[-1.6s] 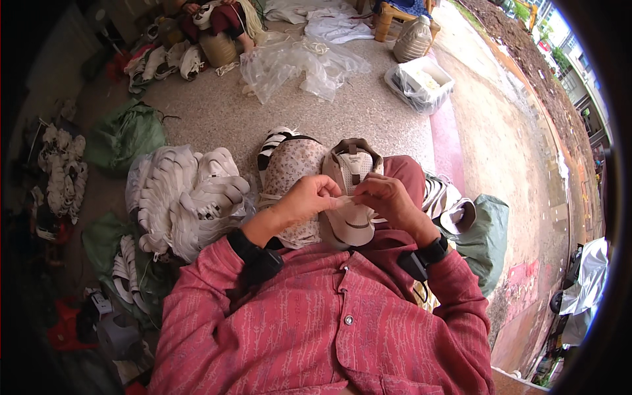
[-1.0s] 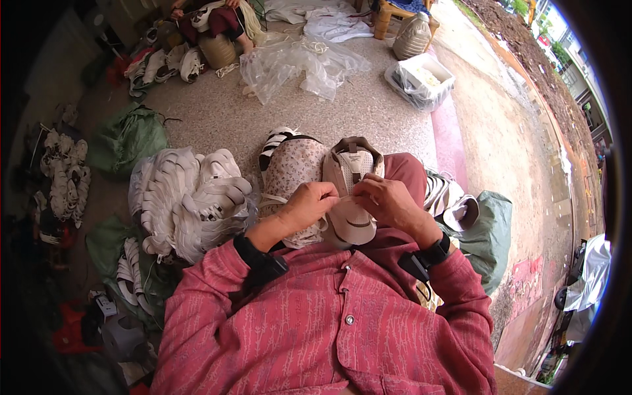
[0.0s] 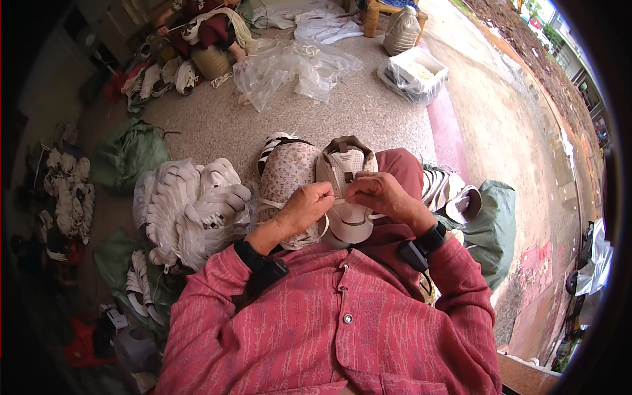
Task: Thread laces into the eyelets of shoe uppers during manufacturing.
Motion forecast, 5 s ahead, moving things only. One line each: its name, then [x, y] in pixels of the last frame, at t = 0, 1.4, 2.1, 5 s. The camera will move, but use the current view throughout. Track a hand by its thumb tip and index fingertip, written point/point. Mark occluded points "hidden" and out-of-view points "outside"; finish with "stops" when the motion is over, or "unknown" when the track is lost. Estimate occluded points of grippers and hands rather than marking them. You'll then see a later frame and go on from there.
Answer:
beige shoe upper: [347, 204] [352, 207] [350, 191] [346, 196]
flat cream shoelace: [339, 200] [331, 204] [340, 199] [377, 156]
left hand: [332, 198]/[329, 201] [344, 201]/[334, 186] [338, 145]/[351, 152] [366, 173]/[356, 182]
right hand: [353, 201]/[352, 197] [347, 187]/[346, 187] [364, 144]/[356, 128] unknown

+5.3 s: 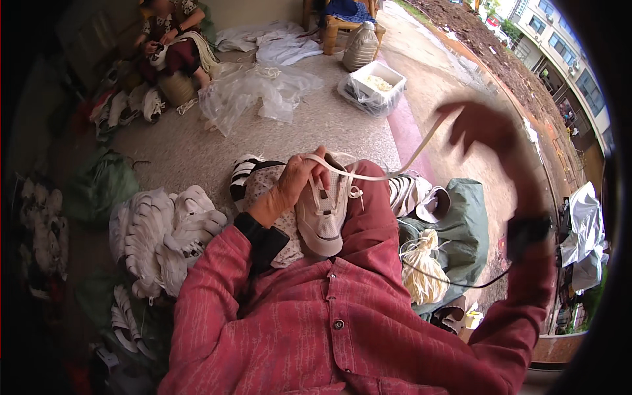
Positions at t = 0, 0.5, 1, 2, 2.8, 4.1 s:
beige shoe upper: [323, 207] [323, 206] [321, 230] [323, 203] [325, 213] [327, 204]
flat cream shoelace: [341, 173] [320, 181] [376, 189] [324, 206] [338, 210] [336, 200]
left hand: [325, 148]/[319, 174] [321, 129]/[313, 154] [397, 179]/[377, 209] [245, 186]/[242, 185] [336, 202]/[337, 198] [200, 112]/[198, 111]
right hand: [475, 133]/[447, 117] [340, 245]/[339, 242] [323, 205]/[317, 199] [450, 190]/[443, 193] [350, 209]/[349, 209] [348, 202]/[352, 191]

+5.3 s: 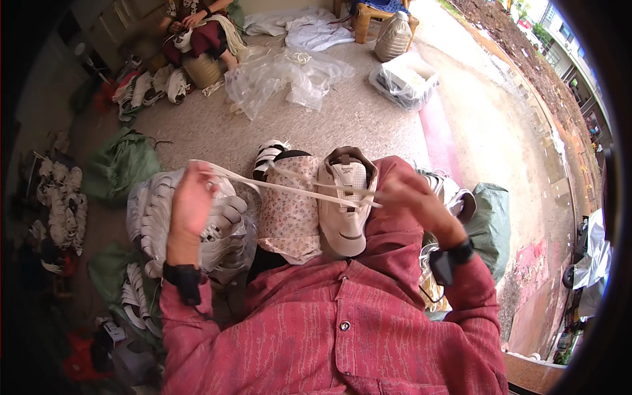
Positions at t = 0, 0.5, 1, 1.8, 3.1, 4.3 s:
flat cream shoelace: [346, 202] [347, 205] [338, 209] [343, 206] [362, 204] [352, 196]
left hand: [191, 165]/[201, 166] [147, 187]/[156, 182] [325, 208]/[319, 211] [335, 200]/[337, 181] [339, 209]/[335, 204] [192, 158]/[199, 146]
right hand: [396, 182]/[393, 192] [495, 205]/[494, 210] [350, 214]/[346, 205] [357, 200]/[353, 193] [423, 128]/[414, 129] [511, 170]/[509, 168]

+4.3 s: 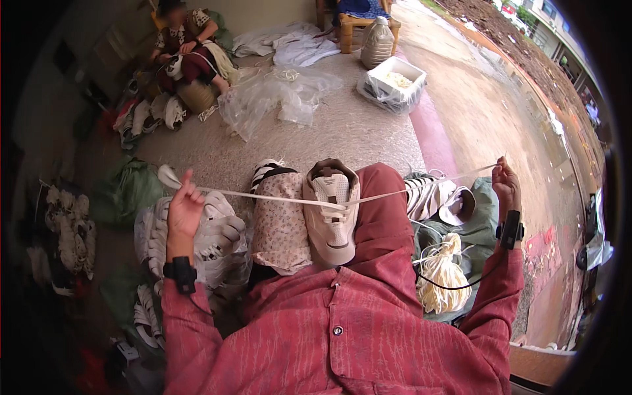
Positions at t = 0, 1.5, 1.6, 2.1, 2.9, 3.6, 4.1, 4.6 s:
flat cream shoelace: [338, 206] [341, 190] [340, 188] [335, 212] [332, 207] [348, 211] [349, 210] [332, 199]
left hand: [187, 184]/[192, 172] [332, 189]/[331, 201] [327, 189]/[328, 201] [324, 157]/[328, 168] [279, 201]/[279, 196] [346, 202]/[348, 197] [347, 203]/[348, 198] [167, 127]/[167, 126]
right hand: [503, 160]/[501, 158] [535, 164]/[527, 151] [529, 163]/[521, 151] [602, 211]/[601, 221] [371, 200]/[368, 199] [359, 200]/[358, 191] [359, 204]/[360, 192] [353, 199]/[355, 191]

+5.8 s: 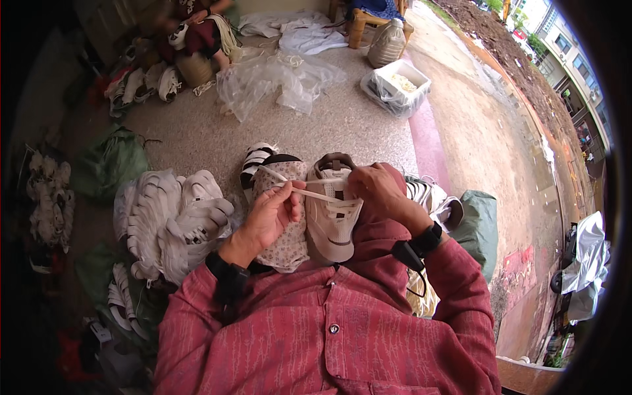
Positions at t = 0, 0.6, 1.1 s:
left hand: [290, 184]/[302, 184] [143, 199]/[147, 193] [194, 184]/[204, 185]
right hand: [350, 193]/[352, 189] [494, 191]/[492, 196] [404, 210]/[399, 212]

